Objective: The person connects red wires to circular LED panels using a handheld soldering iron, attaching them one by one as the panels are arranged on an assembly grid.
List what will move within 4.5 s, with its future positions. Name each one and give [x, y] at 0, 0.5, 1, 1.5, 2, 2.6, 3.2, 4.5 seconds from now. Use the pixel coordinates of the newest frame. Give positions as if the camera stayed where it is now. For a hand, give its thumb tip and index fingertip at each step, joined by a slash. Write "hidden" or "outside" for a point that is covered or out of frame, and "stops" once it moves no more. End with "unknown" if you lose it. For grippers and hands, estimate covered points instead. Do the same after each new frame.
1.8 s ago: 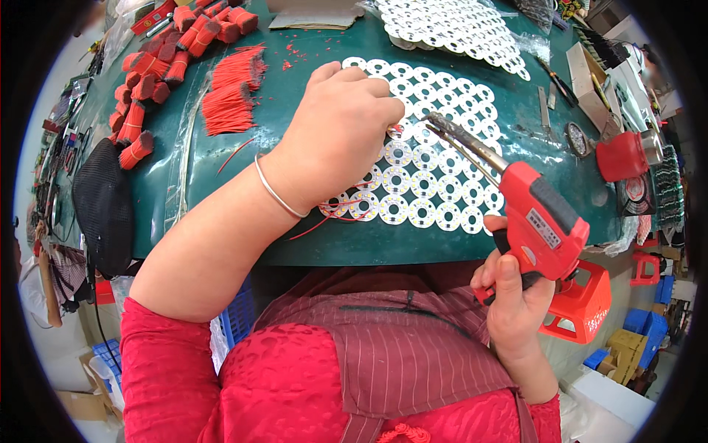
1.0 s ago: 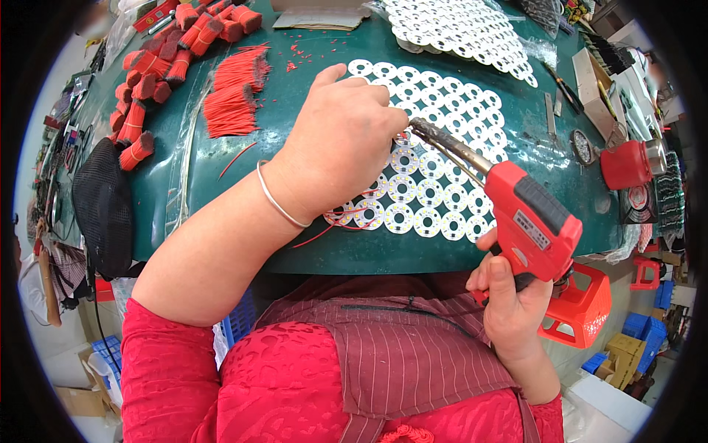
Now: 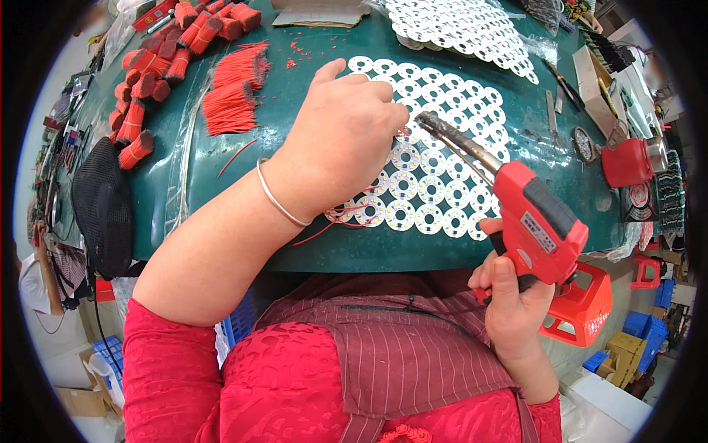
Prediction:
red soldering gun: [531, 217] [537, 226] [533, 231] [533, 231] [525, 229] [534, 231] [537, 243] [524, 251]
small bunch of red wires: [402, 133] [411, 129] [412, 144] [410, 143] [407, 144] [408, 144] [410, 150] [401, 157]
left hand: [386, 125]/[389, 128] [391, 125]/[397, 122] [398, 137]/[400, 138] [393, 135]/[399, 136] [393, 135]/[397, 137] [393, 139]/[395, 138] [393, 139]/[399, 137] [388, 146]/[384, 150]
right hand: [499, 259]/[507, 222] [508, 266]/[518, 222] [506, 271]/[514, 230] [501, 274]/[505, 247] [499, 269]/[504, 235] [503, 269]/[507, 240] [507, 281]/[506, 265] [492, 293]/[495, 269]

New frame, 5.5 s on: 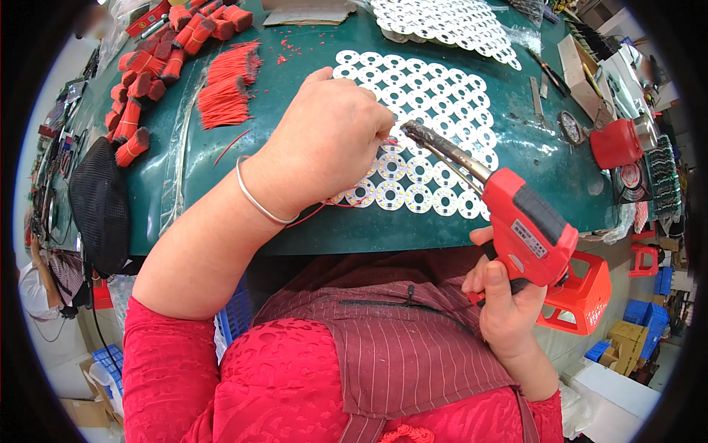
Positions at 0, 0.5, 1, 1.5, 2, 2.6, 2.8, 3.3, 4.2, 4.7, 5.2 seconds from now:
red soldering gun: [520, 223] [533, 232] [529, 243] [522, 239] [516, 235] [520, 235] [520, 237] [522, 245] [519, 253] stops
small bunch of red wires: [389, 142] [388, 138] [391, 158] [393, 152] [393, 153] [392, 153] [392, 153] [390, 158] stops
left hand: [373, 133]/[372, 136] [374, 128]/[374, 131] [376, 152]/[378, 155] [380, 147]/[383, 150] [380, 149]/[384, 150] [380, 150]/[384, 150] [380, 150]/[384, 150] [374, 150]/[379, 149] [374, 152]/[374, 155] stops
right hand: [486, 263]/[497, 230] [504, 273]/[511, 230] [501, 285]/[510, 238] [495, 279]/[497, 248] [482, 275]/[498, 236] [490, 275]/[494, 245] [494, 275]/[498, 243] [495, 285]/[501, 246] [491, 293]/[499, 252] [485, 297]/[498, 254] [489, 293]/[494, 257]

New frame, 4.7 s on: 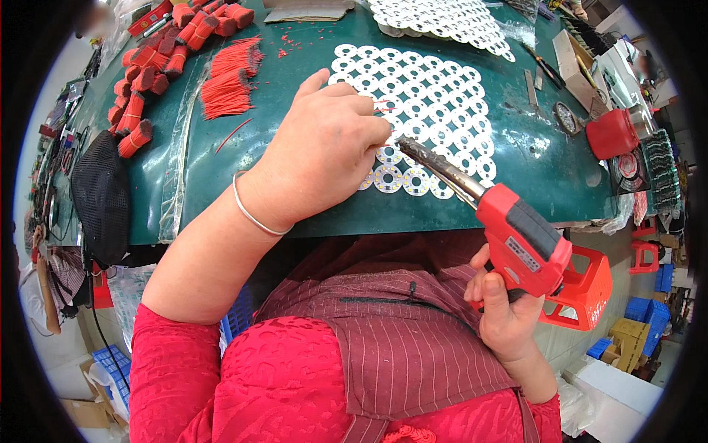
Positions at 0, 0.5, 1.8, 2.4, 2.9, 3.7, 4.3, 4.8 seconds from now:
small bunch of red wires: [384, 145] [383, 146] [382, 146] [381, 147] [381, 147] [381, 147] [380, 147] [361, 129]
left hand: [373, 142]/[370, 144] [371, 142]/[368, 144] [367, 144]/[367, 144] [362, 145]/[366, 147] [361, 144]/[365, 146] [362, 145]/[365, 145] [366, 144]/[366, 144] [371, 131]/[372, 129]
right hand: [486, 280]/[497, 237] [489, 275]/[493, 240] [486, 272]/[488, 243] [479, 273]/[488, 235] [476, 275]/[487, 241] [472, 276]/[478, 249] [488, 274]/[495, 233] [493, 272]/[500, 229]

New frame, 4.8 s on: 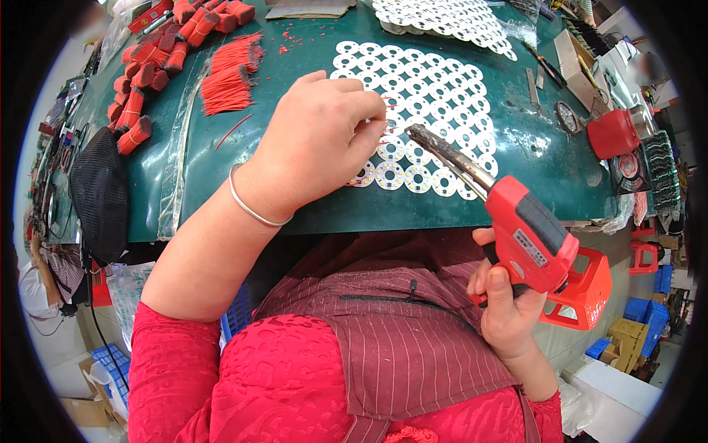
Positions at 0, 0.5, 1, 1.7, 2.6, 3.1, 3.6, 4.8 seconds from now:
small bunch of red wires: [363, 125] [366, 127] [371, 132] [379, 131] [381, 132] [383, 133] [371, 131] [376, 131]
left hand: [372, 128]/[373, 126] [363, 130]/[365, 124] [367, 134]/[366, 130] [369, 131]/[368, 130] [370, 131]/[370, 128] [362, 131]/[377, 127] [355, 128]/[371, 118] [367, 125]/[372, 126]

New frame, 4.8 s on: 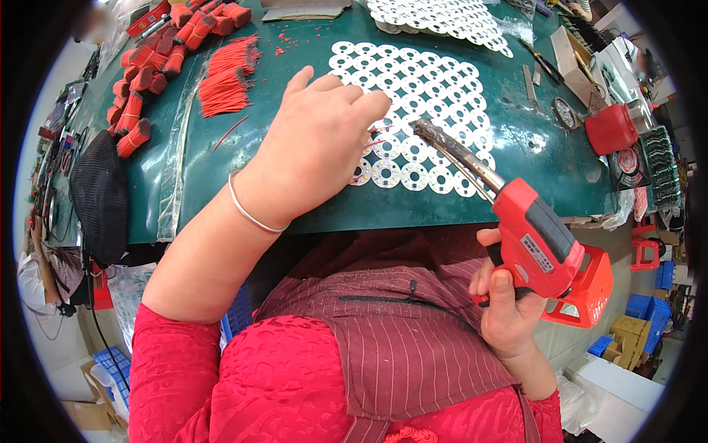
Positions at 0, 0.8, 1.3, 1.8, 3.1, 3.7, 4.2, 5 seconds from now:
red soldering gun: hidden hidden [532, 232] [530, 233] hidden [546, 257] [526, 244] [516, 240]
small bunch of red wires: [372, 130] [361, 106] [361, 106] [358, 126] [366, 110] [373, 161] [386, 155] [388, 153]
left hand: [362, 124]/[368, 124] [342, 129]/[344, 130] [341, 131]/[343, 130] [340, 124]/[343, 123] [342, 129]/[348, 124] [351, 158]/[368, 151] [365, 158]/[378, 152] [371, 161]/[379, 157]

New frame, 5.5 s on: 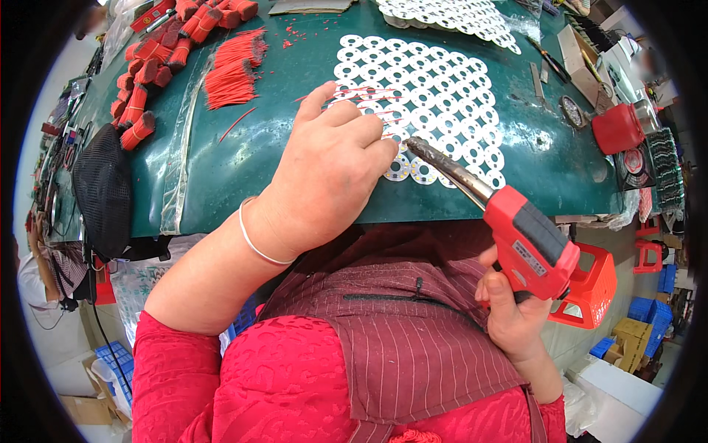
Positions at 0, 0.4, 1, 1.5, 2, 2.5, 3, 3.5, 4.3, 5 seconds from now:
red soldering gun: [522, 237] [520, 236] [519, 238] [527, 236] [535, 240] [531, 241] [533, 252] [533, 248] [527, 257] [517, 253]
single red wire: [237, 123] [237, 123] [237, 123] [237, 123] hidden hidden hidden hidden [389, 168] [392, 172]
right hand: [484, 279]/[494, 247] [488, 276]/[503, 229] [483, 278]/[495, 243] [491, 275]/[506, 237] [507, 273]/[511, 243] [504, 275]/[502, 253] [506, 285]/[506, 259] [506, 283]/[508, 253] [492, 296]/[507, 255] [484, 292]/[494, 257]

